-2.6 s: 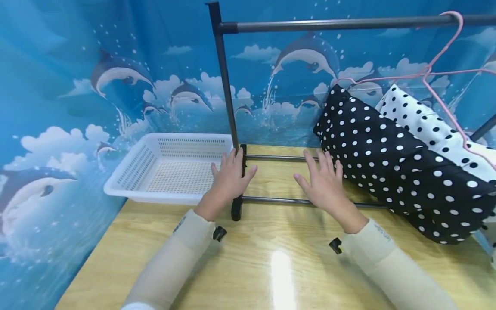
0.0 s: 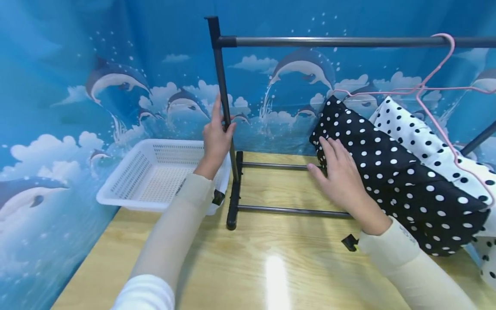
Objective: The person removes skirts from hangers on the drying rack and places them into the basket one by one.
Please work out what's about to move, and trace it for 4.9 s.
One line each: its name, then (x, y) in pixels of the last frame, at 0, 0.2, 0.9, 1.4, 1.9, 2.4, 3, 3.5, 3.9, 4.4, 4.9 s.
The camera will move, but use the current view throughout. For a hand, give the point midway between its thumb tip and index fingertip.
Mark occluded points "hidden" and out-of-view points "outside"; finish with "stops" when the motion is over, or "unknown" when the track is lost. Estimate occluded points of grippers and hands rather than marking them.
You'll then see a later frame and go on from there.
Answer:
left hand: (228, 107) (228, 109) (229, 113) (230, 115) (230, 117) stops
right hand: (315, 150) (321, 146) (353, 137) (384, 129) (405, 125) (424, 122) (435, 135) (438, 142) (436, 142) (430, 143) (428, 142)

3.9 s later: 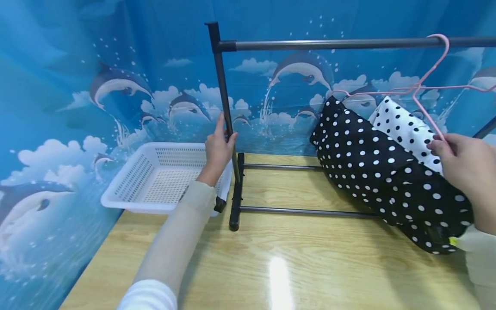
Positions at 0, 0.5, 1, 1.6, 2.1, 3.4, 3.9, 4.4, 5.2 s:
pink wire hanger: (415, 91) (414, 92) (414, 92) (415, 91) (420, 89) (419, 90) (412, 92) (405, 99) (395, 105)
black skirt with white polka dots: (386, 175) (387, 174) (387, 175) (387, 175) (388, 172) (388, 173) (378, 174) (370, 176) (345, 176)
right hand: (434, 141) (429, 142) (426, 141) (429, 139) (428, 139) (428, 146) (424, 150) (417, 155) (405, 163)

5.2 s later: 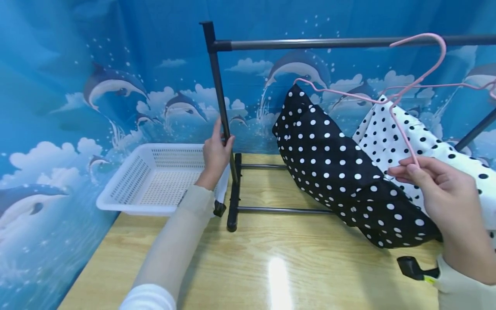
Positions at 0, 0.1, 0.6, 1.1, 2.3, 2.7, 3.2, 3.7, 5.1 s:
pink wire hanger: (391, 102) (390, 104) (382, 111) (375, 114) (353, 116) (347, 115) (340, 114) (346, 112) (356, 108)
black skirt with white polka dots: (343, 172) (341, 172) (328, 175) (322, 174) (304, 174) (301, 172) (295, 172) (299, 171) (306, 169)
left hand: (228, 124) (228, 124) (228, 124) (228, 125) (224, 126) (233, 140) (243, 155) (252, 164) (258, 165)
right hand: (402, 161) (401, 163) (389, 173) (377, 176) (356, 179) (352, 178) (347, 176) (353, 175) (359, 166)

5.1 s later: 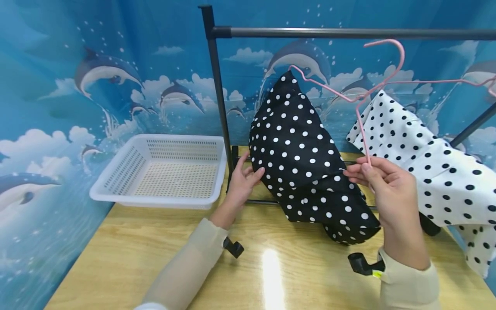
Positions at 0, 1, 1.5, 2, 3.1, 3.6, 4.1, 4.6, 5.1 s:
pink wire hanger: (357, 102) (353, 105) (349, 108) (350, 109) (352, 124) (349, 131) (352, 131) (349, 132) (348, 129)
black skirt with white polka dots: (305, 164) (301, 167) (302, 169) (299, 169) (288, 170) stops
left hand: (256, 159) (259, 163) (260, 169) (256, 167) (240, 152) (238, 143) (244, 151) stops
right hand: (359, 161) (355, 163) (351, 164) (349, 166) (345, 171) (341, 171) (345, 170) (341, 167) (339, 165)

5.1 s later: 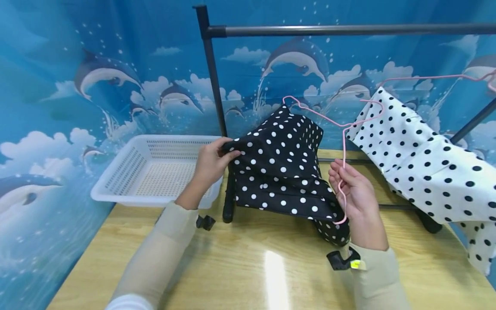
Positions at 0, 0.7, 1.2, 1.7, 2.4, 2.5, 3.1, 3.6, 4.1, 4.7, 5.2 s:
pink wire hanger: (345, 127) (344, 126) (340, 128) (346, 128) (354, 128) (356, 129) stops
left hand: (238, 148) (237, 146) (224, 138) (226, 141) (236, 154) (236, 157) (231, 152) (225, 144) (228, 149) (233, 161) (229, 155)
right hand: (337, 163) (334, 163) (332, 165) (338, 165) (346, 165) stops

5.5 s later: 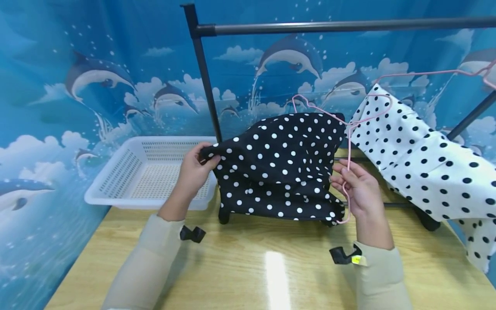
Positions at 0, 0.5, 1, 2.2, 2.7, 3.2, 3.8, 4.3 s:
left hand: (218, 152) (215, 150) (225, 161) (224, 161) (216, 155) (216, 157) (219, 167) (218, 162)

